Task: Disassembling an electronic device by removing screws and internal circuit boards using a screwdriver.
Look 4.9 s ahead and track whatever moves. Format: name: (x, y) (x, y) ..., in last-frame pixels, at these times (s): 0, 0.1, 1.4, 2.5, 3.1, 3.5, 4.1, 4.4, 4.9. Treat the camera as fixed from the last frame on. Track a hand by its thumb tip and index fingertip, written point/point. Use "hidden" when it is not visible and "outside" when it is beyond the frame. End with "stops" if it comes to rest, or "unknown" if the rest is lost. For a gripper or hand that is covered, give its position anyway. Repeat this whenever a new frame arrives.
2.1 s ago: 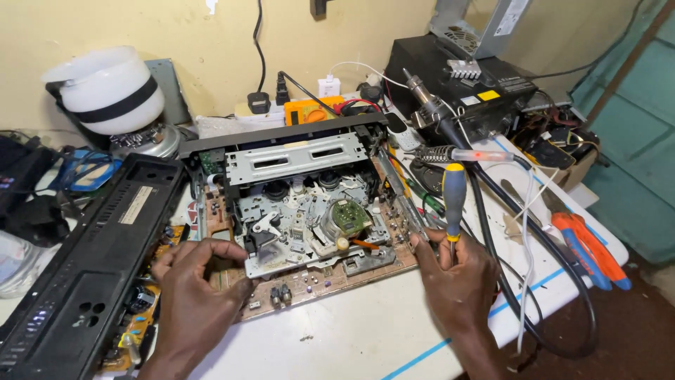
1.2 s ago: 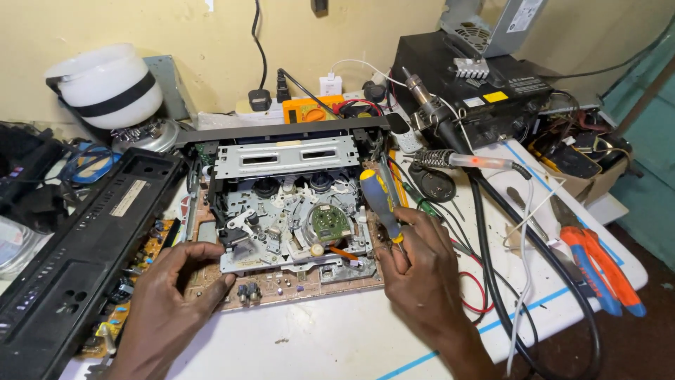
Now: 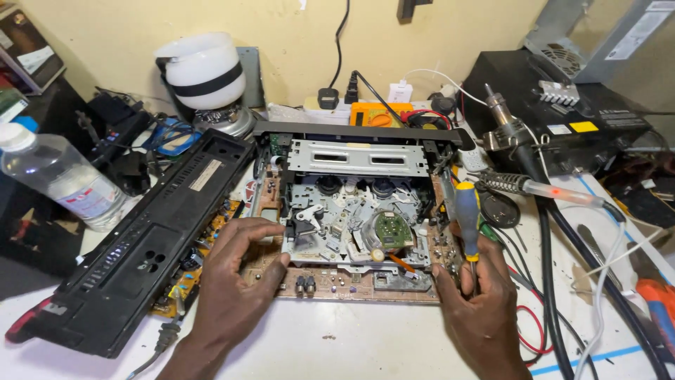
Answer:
grey and yellow screwdriver: (470, 245) (471, 248) (475, 247) (504, 306) outside outside (559, 136) (537, 140) (526, 146)
left hand: (283, 260)/(284, 231) (291, 258)/(288, 237) (286, 232)/(296, 206) (286, 233)/(290, 203) (307, 228)/(284, 206) (301, 232)/(282, 208) (302, 228)/(284, 206) stops
right hand: (436, 269)/(446, 235) (434, 270)/(445, 232) (435, 273)/(452, 230) (452, 310)/(483, 358) (510, 325)/(504, 300) (558, 205)/(588, 181) (551, 117)/(572, 80) (522, 128)/(582, 64) (519, 132)/(563, 77)

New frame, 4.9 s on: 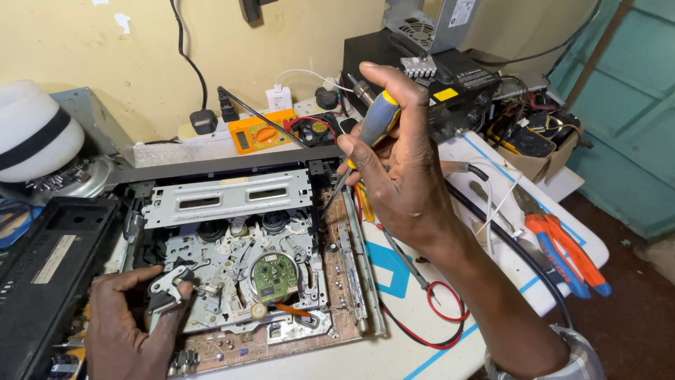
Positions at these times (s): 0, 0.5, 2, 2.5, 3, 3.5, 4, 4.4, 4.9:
grey and yellow screwdriver: (359, 151) (368, 136) (326, 132) (333, 149) (328, 146) (326, 150) (333, 148) (331, 141) (360, 145)
left hand: (185, 288)/(154, 270) (185, 283)/(155, 270) (181, 299)/(162, 271) (177, 310)/(161, 270) (171, 312)/(156, 275) (162, 308)/(132, 284) (292, 240)/(295, 224) (305, 231)/(307, 219) (305, 226)/(307, 217)
right hand: (347, 139)/(368, 72) (343, 133)/(363, 70) (326, 109)/(310, 125) (304, 191)/(329, 186) (306, 191)/(304, 183) (306, 198)/(304, 181) (309, 195)/(313, 182) (312, 195)/(321, 179) (325, 198)/(322, 177)

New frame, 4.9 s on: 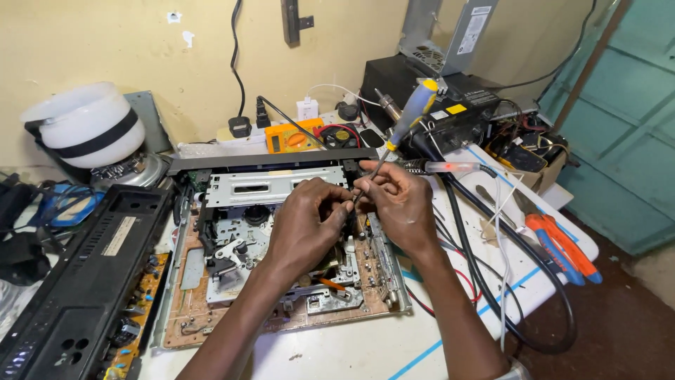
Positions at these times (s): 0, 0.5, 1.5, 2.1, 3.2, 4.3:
grey and yellow screwdriver: (395, 139) (441, 141) (370, 162) (189, 102) (132, 94) (118, 91)
left hand: (347, 206)/(347, 200) (347, 208)/(351, 198) (358, 185)/(362, 182) (186, 89)/(227, 110) (119, 72)/(172, 94) (109, 69)/(155, 94)
right hand: (364, 183)/(361, 166) (391, 173)/(390, 164) (381, 200)/(368, 190) (370, 229)/(362, 223) (374, 231)/(361, 223) (361, 216)/(361, 226)

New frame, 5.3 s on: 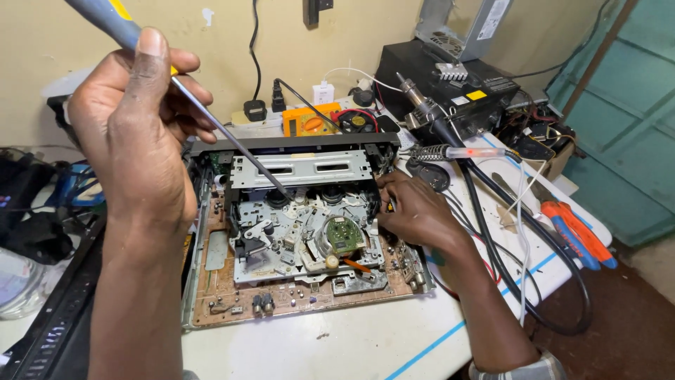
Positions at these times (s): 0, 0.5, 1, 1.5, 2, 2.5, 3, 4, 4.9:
grey and yellow screwdriver: (160, 61) (167, 65) (167, 81) (125, 69) (135, 72) (147, 76) (340, 135) (332, 131) (216, 178)
left hand: (151, 38)/(192, 64) (160, 44)/(197, 70) (167, 49)/(190, 73) (118, 38)/(155, 67) (133, 40)/(167, 68) (150, 48)/(177, 74) (358, 150)/(351, 150) (253, 254)/(215, 221) (229, 234)/(236, 221)
right hand: (379, 221)/(379, 194) (429, 176)/(437, 177) (418, 186)/(417, 185) (365, 205)/(382, 212) (369, 204)/(378, 207) (369, 207)/(379, 207) (356, 220)/(361, 175) (339, 116)/(319, 115) (179, 163)/(153, 157)

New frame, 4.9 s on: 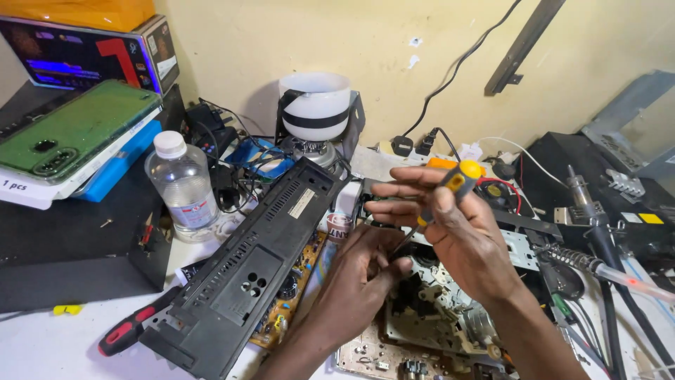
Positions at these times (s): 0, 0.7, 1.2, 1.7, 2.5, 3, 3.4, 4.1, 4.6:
grey and yellow screwdriver: (432, 209) (364, 216) (362, 220) (360, 219) (362, 219) (482, 215) (568, 253) (563, 257) (504, 190)
left hand: (407, 257)/(404, 246) (381, 242)/(391, 244) (378, 238)/(385, 237) (376, 238)/(384, 237) (375, 245)/(382, 235) (378, 253)/(379, 222) (392, 278)/(365, 238) (389, 291)/(374, 257) (387, 298)/(385, 261)
right hand: (453, 195)/(398, 174) (636, 241)/(550, 152) (533, 261)/(556, 176) (514, 280)/(550, 182) (476, 222)/(476, 196) (483, 213)/(468, 202) (596, 227)/(575, 233) (594, 238)/(574, 235) (532, 174)/(534, 141)

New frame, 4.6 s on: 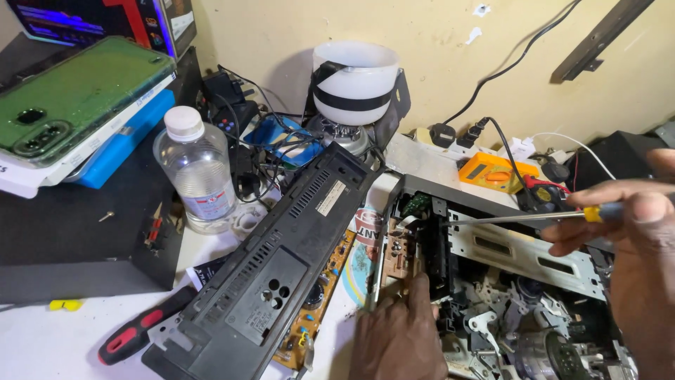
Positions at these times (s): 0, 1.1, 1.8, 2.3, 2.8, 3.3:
grey and yellow screwdriver: (596, 213) outside outside outside outside outside
left hand: (425, 320)/(424, 276) (435, 313)/(431, 274) (449, 221)/(451, 189) (468, 223)/(456, 197) (456, 222)/(456, 213) (450, 216)/(454, 213)
right hand: (648, 201)/(645, 154) outside outside outside outside outside

